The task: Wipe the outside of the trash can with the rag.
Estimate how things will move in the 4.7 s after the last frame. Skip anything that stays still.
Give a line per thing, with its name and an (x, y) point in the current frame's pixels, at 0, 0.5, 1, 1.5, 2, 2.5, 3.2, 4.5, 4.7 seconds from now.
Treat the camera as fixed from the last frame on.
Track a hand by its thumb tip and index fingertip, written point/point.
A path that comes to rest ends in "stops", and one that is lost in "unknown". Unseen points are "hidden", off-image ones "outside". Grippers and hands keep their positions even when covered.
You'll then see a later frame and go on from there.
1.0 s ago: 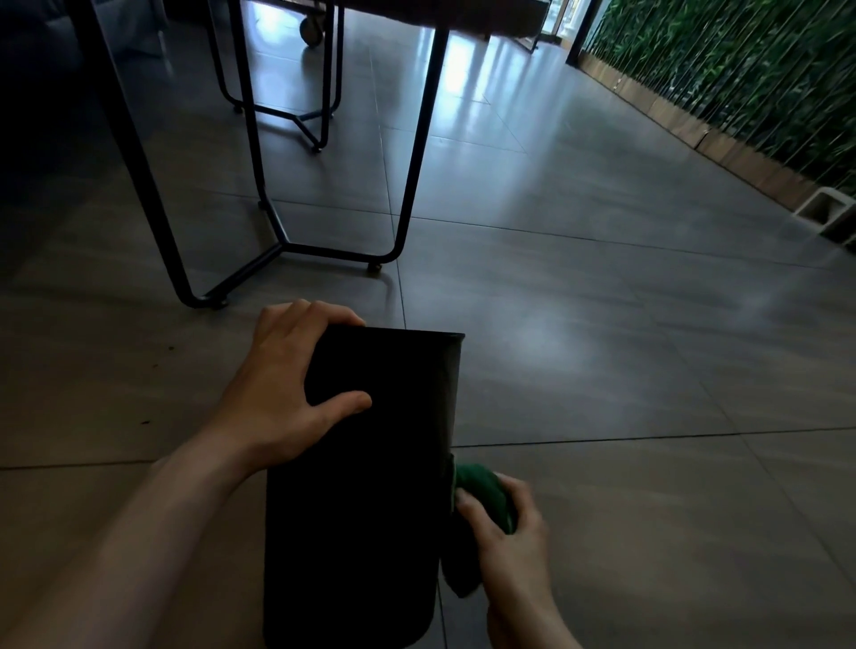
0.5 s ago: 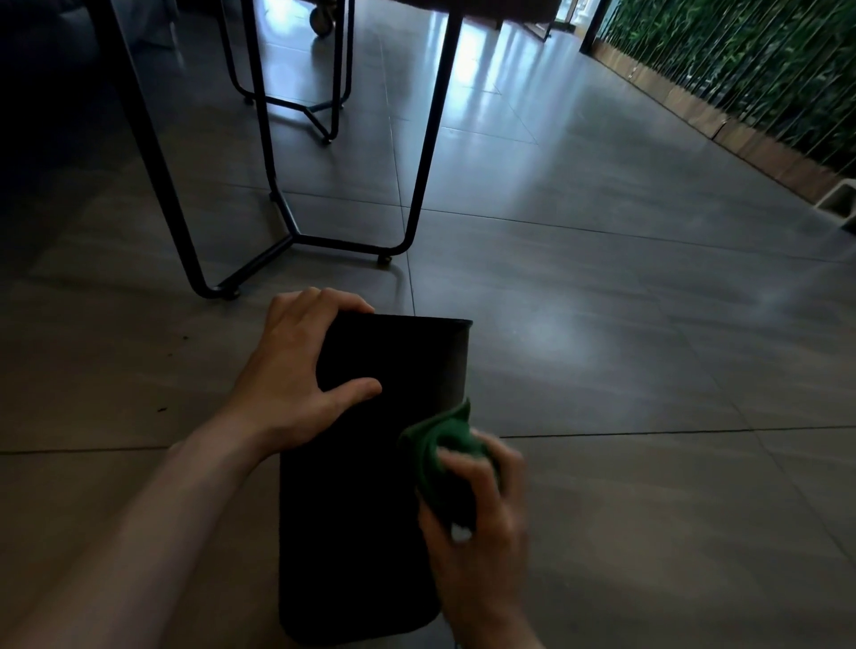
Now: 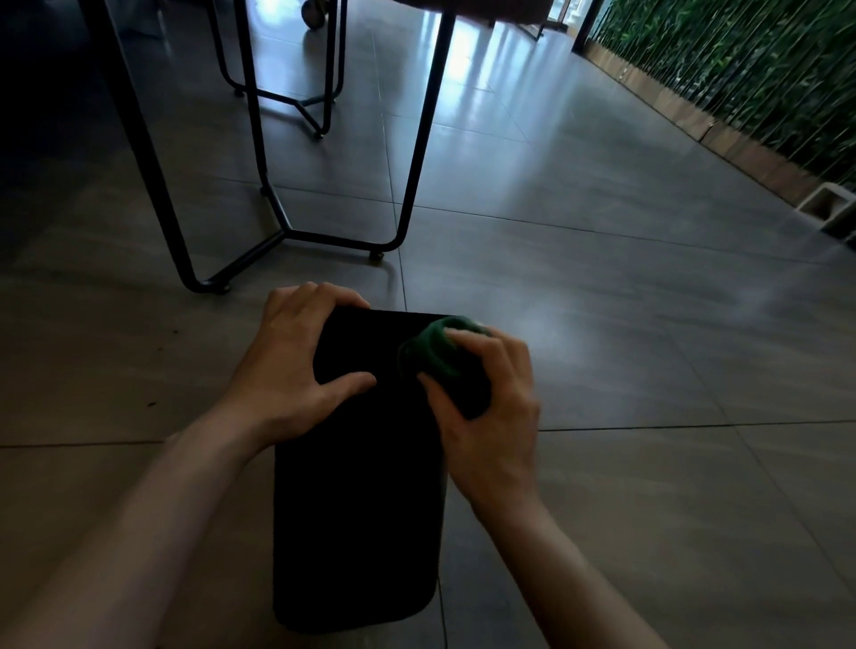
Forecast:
black trash can: (366, 468) (366, 469) (367, 466) (363, 473) (368, 472) (368, 468) (332, 469) (378, 427) (382, 428)
green rag: (448, 361) (473, 567) (401, 493) (426, 354) (439, 536) (468, 520) (501, 448) (530, 465) (526, 482)
left hand: (371, 379)/(364, 312) (374, 382)/(368, 312) (369, 381)/(361, 309) (375, 380)/(366, 317) (371, 389)/(363, 313) (353, 405)/(369, 309) (289, 274)/(263, 346) (263, 286)/(273, 321) (250, 285)/(271, 313)
right hand: (425, 379)/(448, 339) (441, 586)/(464, 538) (364, 542)/(363, 530) (413, 380)/(412, 333) (422, 548)/(423, 528) (445, 530)/(466, 505) (491, 419)/(505, 409) (515, 422)/(519, 421) (507, 436)/(515, 436)

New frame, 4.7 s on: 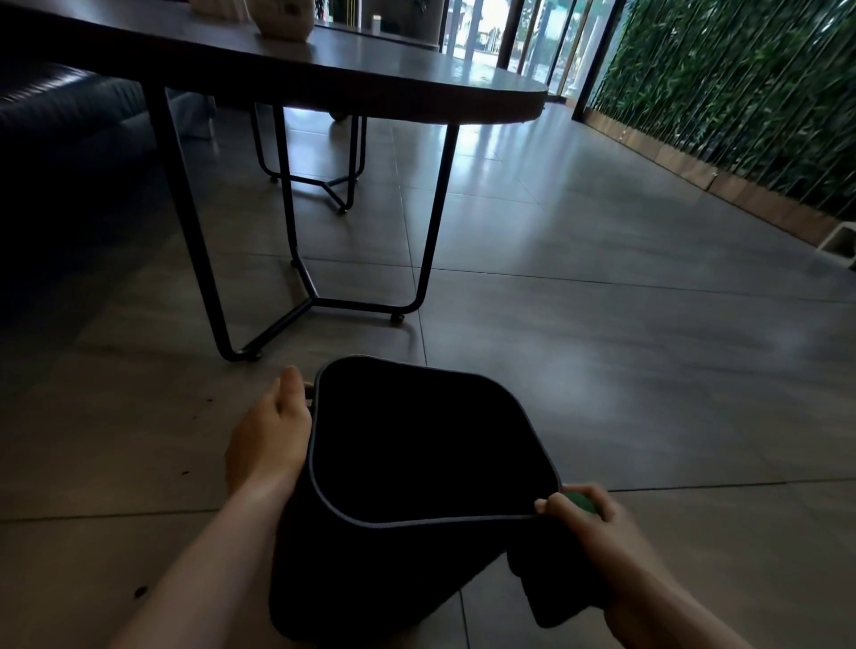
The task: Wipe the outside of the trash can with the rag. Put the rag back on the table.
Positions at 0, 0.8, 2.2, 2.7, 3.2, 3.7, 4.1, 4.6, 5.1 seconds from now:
black trash can: (408, 498) (410, 472) (402, 457) (402, 457) (402, 457) (402, 457) (402, 457) hidden hidden
green rag: (558, 555) (554, 522) (510, 436) (513, 450) (554, 475) hidden hidden hidden outside
left hand: (287, 364)/(303, 386) (335, 397)/(292, 374) (532, 478)/(524, 366) (517, 486)/(520, 394) (498, 523)/(524, 427) unknown
right hand: (535, 505)/(543, 504) (523, 481)/(528, 433) (490, 442)/(488, 391) (506, 467)/(517, 422) (587, 481)/(584, 433) unknown

